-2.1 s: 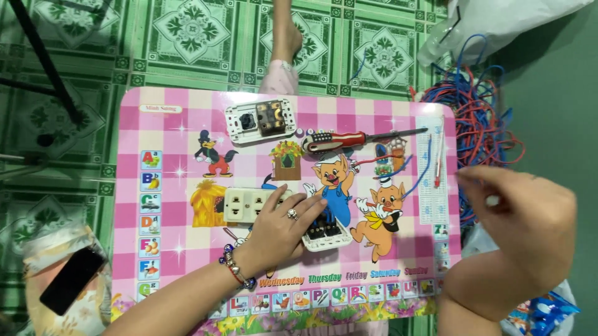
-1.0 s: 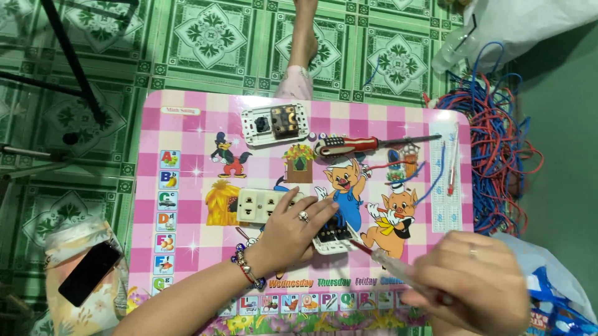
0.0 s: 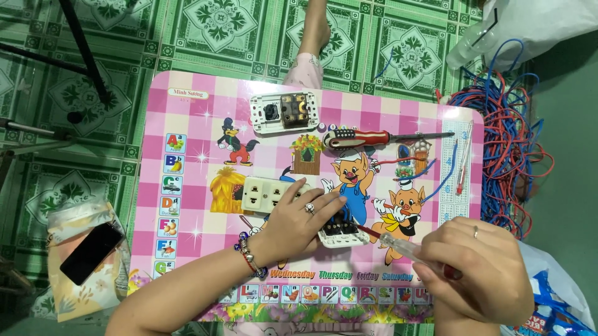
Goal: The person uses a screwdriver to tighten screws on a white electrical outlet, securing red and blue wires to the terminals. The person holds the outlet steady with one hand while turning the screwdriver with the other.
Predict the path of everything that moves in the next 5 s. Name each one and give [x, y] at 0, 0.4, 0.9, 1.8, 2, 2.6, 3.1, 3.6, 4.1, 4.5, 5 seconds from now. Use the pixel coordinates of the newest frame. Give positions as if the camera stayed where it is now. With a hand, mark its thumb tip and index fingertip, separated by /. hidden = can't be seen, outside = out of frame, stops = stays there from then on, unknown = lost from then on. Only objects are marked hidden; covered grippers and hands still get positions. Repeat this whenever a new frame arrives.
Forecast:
clear-handled tester screwdriver with red cap: [404, 248] [398, 248] [396, 247] [388, 256] [403, 229] [412, 193] [421, 197] [412, 232] [390, 245] [383, 237] [388, 247]
left hand: [324, 224]/[343, 197] [323, 224]/[342, 197] [322, 223]/[343, 196] [324, 225]/[346, 194] [329, 221]/[345, 191] [332, 220]/[339, 185] [326, 217]/[341, 189] stops
right hand: [411, 267]/[419, 254] [402, 266]/[411, 256] [403, 263]/[411, 251] [403, 268]/[407, 274] [411, 236]/[420, 236] [425, 173]/[432, 169] [439, 152]/[449, 149] [419, 247]/[439, 247] [388, 249]/[400, 259] [390, 244]/[392, 240] [394, 255]/[402, 256]

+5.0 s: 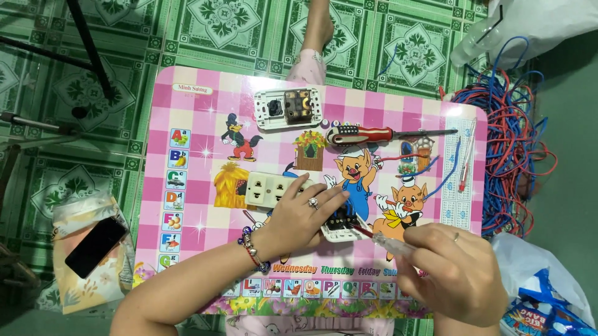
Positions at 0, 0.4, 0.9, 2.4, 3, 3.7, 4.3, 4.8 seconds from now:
clear-handled tester screwdriver with red cap: [394, 247] [393, 245] [395, 243] [391, 248] [385, 247] [389, 247] [389, 253] [378, 238]
right hand: [400, 255]/[408, 256] [398, 250]/[411, 256] [399, 246]/[415, 252] [397, 255]/[412, 267] [387, 264]/[396, 258] [397, 268]/[411, 272] [388, 255]/[408, 273] [372, 254]/[393, 244]

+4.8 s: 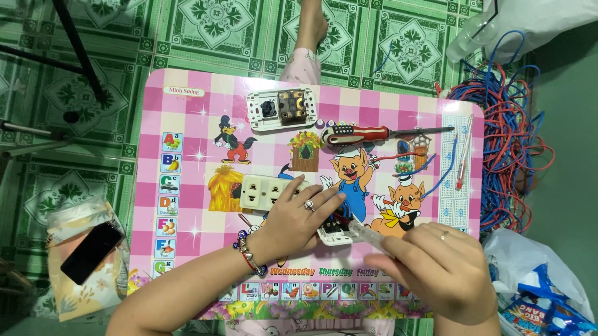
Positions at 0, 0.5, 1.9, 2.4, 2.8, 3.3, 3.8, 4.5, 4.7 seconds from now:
clear-handled tester screwdriver with red cap: [374, 239] [386, 253] [389, 249] [389, 250] [388, 250] [378, 243] [350, 220] [396, 240] [392, 244]
right hand: [368, 255]/[388, 245] [393, 288]/[400, 281] [383, 260]/[410, 259] [383, 261]/[405, 261] [386, 257]/[399, 258] [370, 252]/[386, 245] [349, 240]/[354, 192] [392, 251]/[399, 236] [394, 258]/[399, 243]

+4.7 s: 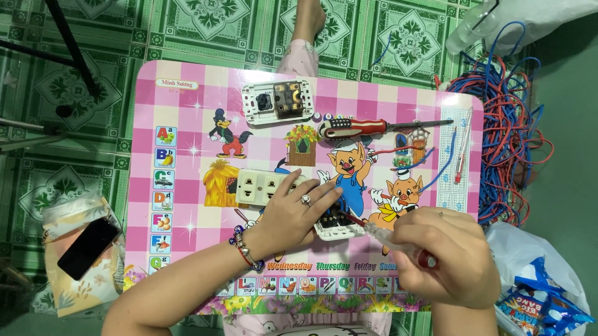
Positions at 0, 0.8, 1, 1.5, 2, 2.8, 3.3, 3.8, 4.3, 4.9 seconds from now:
clear-handled tester screwdriver with red cap: [391, 240] [404, 240] [394, 250] [390, 252] [395, 258] [384, 246] [382, 253] [386, 252] [385, 249] [391, 250]
right hand: [392, 254]/[398, 240] [394, 251]/[397, 229] [388, 266]/[389, 248] [376, 255]/[387, 249] [387, 265]/[389, 253] [390, 249]/[390, 255] [381, 266]/[397, 271] [388, 255]/[397, 266] [385, 250]/[391, 252] [386, 247]/[410, 268]

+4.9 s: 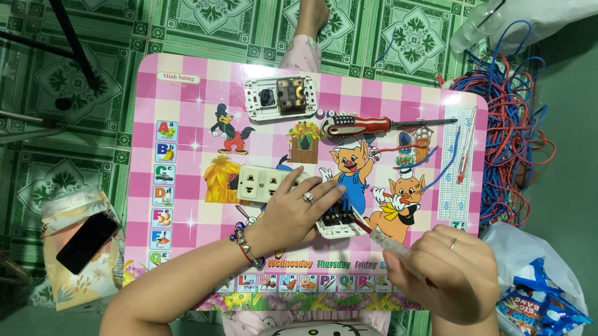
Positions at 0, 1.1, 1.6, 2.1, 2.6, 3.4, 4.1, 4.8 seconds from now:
right hand: [389, 246]/[413, 267] [385, 244]/[412, 255] [389, 262]/[418, 278] [386, 241]/[407, 258] [379, 262]/[390, 264] [387, 255]/[391, 254] [400, 258]/[415, 262] [374, 267]/[408, 277]

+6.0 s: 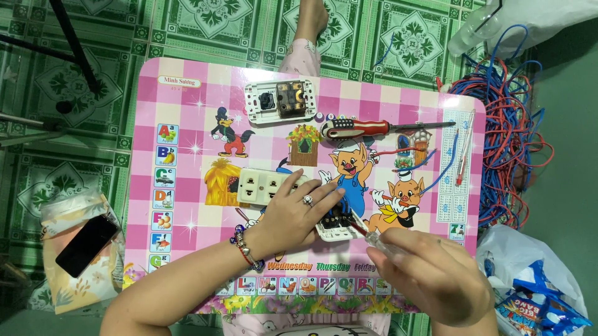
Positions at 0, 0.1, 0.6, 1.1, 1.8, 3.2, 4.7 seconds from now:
clear-handled tester screwdriver with red cap: [383, 247] [379, 248] [392, 247] [397, 251] [390, 256] [387, 258] [442, 172]
right hand: [374, 252]/[393, 254] [378, 260]/[383, 257] [389, 263]/[419, 254] [382, 259]/[399, 266] [377, 259]/[399, 267] [385, 256]/[390, 257] [429, 177]/[434, 173]

